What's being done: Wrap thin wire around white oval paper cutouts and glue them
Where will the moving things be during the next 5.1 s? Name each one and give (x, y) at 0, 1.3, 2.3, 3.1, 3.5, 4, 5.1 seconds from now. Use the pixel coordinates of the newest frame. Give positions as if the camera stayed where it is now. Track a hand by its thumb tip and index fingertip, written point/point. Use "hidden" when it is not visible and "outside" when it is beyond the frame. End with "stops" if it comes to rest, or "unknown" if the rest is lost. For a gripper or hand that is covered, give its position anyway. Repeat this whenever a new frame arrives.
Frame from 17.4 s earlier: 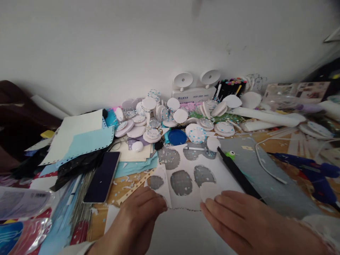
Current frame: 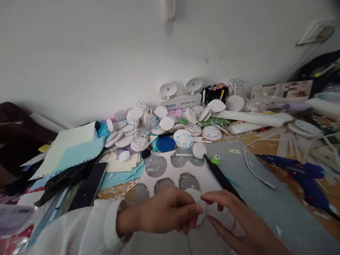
white oval paper cutout: (195, 205) (142, 189) (156, 196) (154, 194) (147, 195) (147, 201) (145, 206)
thin metal wire: (206, 212) (182, 165) (175, 183) (183, 188) (173, 199) (172, 193) (165, 201)
left hand: (212, 208)/(193, 230) (130, 176)/(161, 181) (161, 217)/(152, 177) (152, 213)/(157, 176) (137, 185)/(159, 182) (141, 192)/(162, 188) (142, 213)/(161, 184)
right hand: (210, 213)/(202, 199) (174, 167)/(177, 170) (162, 187)/(167, 193) (163, 185)/(174, 192) (164, 191)/(174, 202) (165, 190)/(174, 202) (159, 191)/(164, 195)

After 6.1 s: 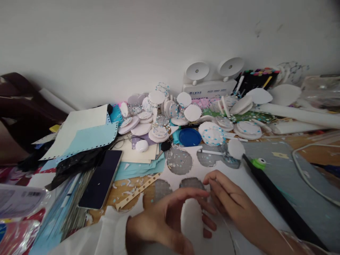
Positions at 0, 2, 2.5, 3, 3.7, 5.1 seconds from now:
white oval paper cutout: (192, 224) (186, 200) (188, 201) (186, 204) (185, 207) (181, 204)
thin metal wire: (220, 209) (207, 191) (205, 188) (205, 183) (207, 191) (216, 214)
left hand: outside/(209, 194) (198, 240)/(185, 176) (180, 212)/(189, 178) (175, 209)/(192, 179) (170, 201)/(196, 182) (188, 236)/(189, 177)
right hand: (209, 178)/(206, 188) (215, 250)/(199, 232) (216, 253)/(201, 246) (243, 223)/(223, 226) (225, 200)/(219, 207) (200, 227)/(194, 183)

